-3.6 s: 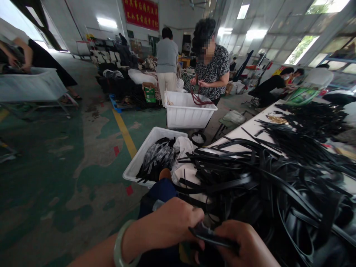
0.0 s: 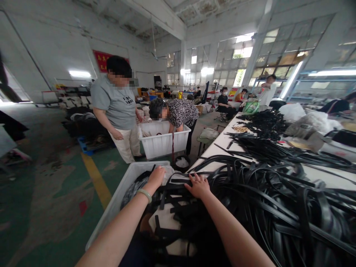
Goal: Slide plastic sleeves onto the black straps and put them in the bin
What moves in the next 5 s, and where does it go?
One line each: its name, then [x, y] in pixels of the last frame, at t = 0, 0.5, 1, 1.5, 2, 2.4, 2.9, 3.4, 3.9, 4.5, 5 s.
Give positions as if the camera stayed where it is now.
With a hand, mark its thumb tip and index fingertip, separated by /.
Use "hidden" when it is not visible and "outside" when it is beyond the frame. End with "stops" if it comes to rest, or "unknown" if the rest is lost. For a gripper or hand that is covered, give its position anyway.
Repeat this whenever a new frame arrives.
clear plastic sleeve: hidden [138, 182] [38, 226] outside [183, 223] [192, 248] outside outside outside outside outside
black strap: hidden hidden hidden hidden hidden hidden hidden hidden [235, 206] [225, 246] [224, 243]
clear plastic sleeve: hidden [138, 182] [49, 231] outside [297, 245] outside stops
right hand: [185, 184]/[190, 175] [185, 186]/[190, 176] [182, 186]/[185, 172] [169, 249]/[165, 263] outside [268, 229]/[267, 210] outside outside [226, 205]/[238, 218] outside outside

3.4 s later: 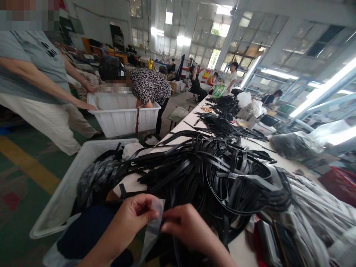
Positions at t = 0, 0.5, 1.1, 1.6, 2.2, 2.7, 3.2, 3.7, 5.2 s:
clear plastic sleeve: [153, 226] [122, 255] [145, 238] [148, 241] outside outside [135, 259] [127, 265] [171, 232]
black strap: hidden [191, 166] [180, 188] [179, 187] [176, 189] [171, 197] [172, 189] [172, 194] [190, 216]
left hand: [162, 213]/[157, 211] [148, 224]/[144, 224] [147, 248]/[141, 248] [151, 247]/[147, 244] [152, 240]/[156, 242] [152, 230]/[149, 248] [153, 236]/[146, 258] [145, 241]/[139, 263] outside
right hand: [162, 223]/[164, 226] [185, 167]/[192, 174] [156, 212]/[164, 218] [155, 221]/[163, 225] [150, 219]/[157, 227] [148, 221]/[142, 218] [168, 199]/[156, 204] [151, 218]/[144, 225] unknown

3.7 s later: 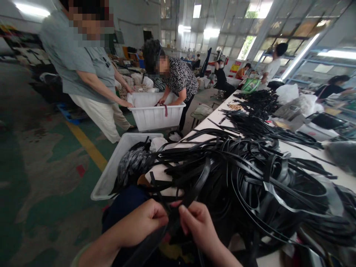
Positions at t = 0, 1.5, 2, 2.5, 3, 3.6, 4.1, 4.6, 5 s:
clear plastic sleeve: [159, 237] [196, 222] [170, 212] [212, 202] [219, 213] [161, 213] [146, 169] [116, 156] hidden
black strap: [197, 187] [216, 212] [175, 214] [180, 226] [204, 220] [150, 212] [150, 166] [118, 154] hidden
clear plastic sleeve: [300, 211] [300, 211] [300, 211] [300, 211] [300, 211] hidden hidden hidden [265, 187]
left hand: [175, 223]/[169, 239] [156, 265]/[163, 261] [149, 209]/[152, 215] [154, 219]/[158, 210] [153, 226]/[163, 209] [116, 215]/[139, 221] [61, 219]/[61, 231] [99, 184]/[99, 188] [161, 161]/[164, 159]

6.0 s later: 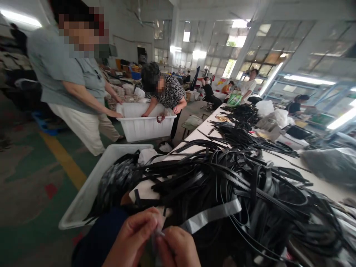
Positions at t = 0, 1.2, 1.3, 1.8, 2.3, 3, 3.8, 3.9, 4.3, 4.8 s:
clear plastic sleeve: [203, 219] [139, 237] [142, 237] [165, 220] [152, 221] [132, 230] [185, 247] [188, 246] [192, 251] [178, 236]
black strap: hidden [153, 220] [155, 220] [174, 226] [183, 242] [197, 248] [223, 225] [218, 229] [225, 241] [195, 248]
left hand: [159, 223]/[161, 234] [141, 222]/[144, 223] [144, 223]/[147, 223] [155, 227]/[158, 232] [171, 243]/[171, 252] [179, 244]/[185, 257] [189, 234]/[188, 250] [192, 233]/[190, 250] [200, 252]/[199, 255] [159, 231]/[161, 238]

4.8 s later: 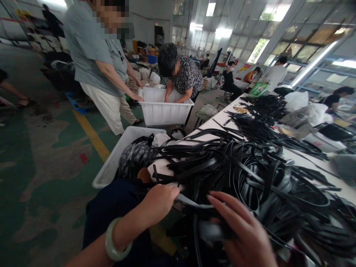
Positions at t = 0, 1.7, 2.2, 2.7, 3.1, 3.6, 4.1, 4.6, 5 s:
clear plastic sleeve: [192, 202] [205, 180] [123, 173] [130, 150] hidden hidden hidden hidden hidden
black strap: [206, 215] [162, 210] [117, 178] [130, 150] hidden hidden hidden hidden hidden
clear plastic sleeve: hidden hidden hidden hidden [174, 132] [171, 187] [172, 184] [180, 193] [173, 201]
black strap: hidden hidden hidden hidden hidden hidden hidden [230, 170] [236, 201]
left hand: [173, 197]/[175, 203] [127, 227]/[110, 246] unknown
right hand: [223, 215]/[216, 195] [186, 198]/[187, 197] [145, 144]/[142, 149] [170, 135]/[172, 133] [178, 134]/[179, 134] unknown

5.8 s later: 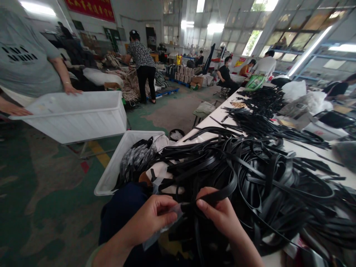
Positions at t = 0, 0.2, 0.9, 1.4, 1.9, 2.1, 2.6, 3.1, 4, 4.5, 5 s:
clear plastic sleeve: [164, 226] [164, 231] [169, 227] [170, 228] [171, 227] [171, 226] [171, 230] [177, 227] [181, 223] [194, 220] [185, 201]
black strap: [225, 191] [224, 192] [227, 195] [222, 191] [214, 191] [219, 185] [211, 188] [214, 187] [209, 228] [224, 208] [220, 201]
left hand: [182, 217]/[181, 221] [184, 215]/[182, 221] [181, 220]/[188, 215] [177, 224]/[187, 203] [180, 218]/[186, 200] [178, 222]/[183, 195] [177, 230]/[182, 203] [181, 228]/[185, 204] [189, 218]/[187, 200] [197, 215]/[196, 191] [173, 209]/[173, 212]
right hand: [197, 202]/[198, 207] [192, 204]/[193, 207] [196, 200]/[198, 207] [195, 201]/[197, 208] [190, 202]/[187, 203] [203, 193]/[190, 195] [189, 202]/[184, 196] [194, 201]/[186, 197] [191, 215]/[185, 191] [210, 198]/[198, 202] [223, 211]/[216, 194]

